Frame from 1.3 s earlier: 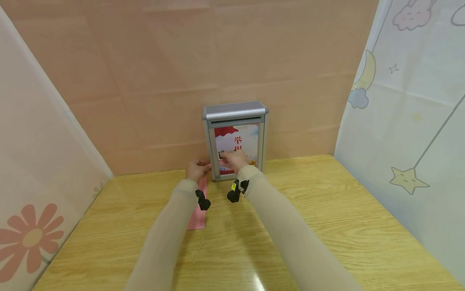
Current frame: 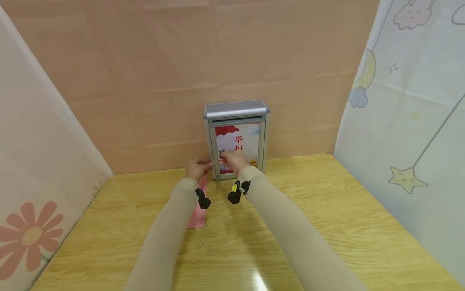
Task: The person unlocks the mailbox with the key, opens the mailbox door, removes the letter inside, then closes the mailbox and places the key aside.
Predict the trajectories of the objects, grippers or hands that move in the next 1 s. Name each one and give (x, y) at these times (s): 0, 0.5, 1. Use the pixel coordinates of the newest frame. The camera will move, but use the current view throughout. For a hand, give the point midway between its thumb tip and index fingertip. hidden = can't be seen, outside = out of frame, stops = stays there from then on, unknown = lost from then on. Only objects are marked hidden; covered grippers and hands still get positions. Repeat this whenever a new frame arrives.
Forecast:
small black-headed keys: (221, 154) (222, 160) (254, 183)
right hand: (224, 154) (225, 161) (260, 184)

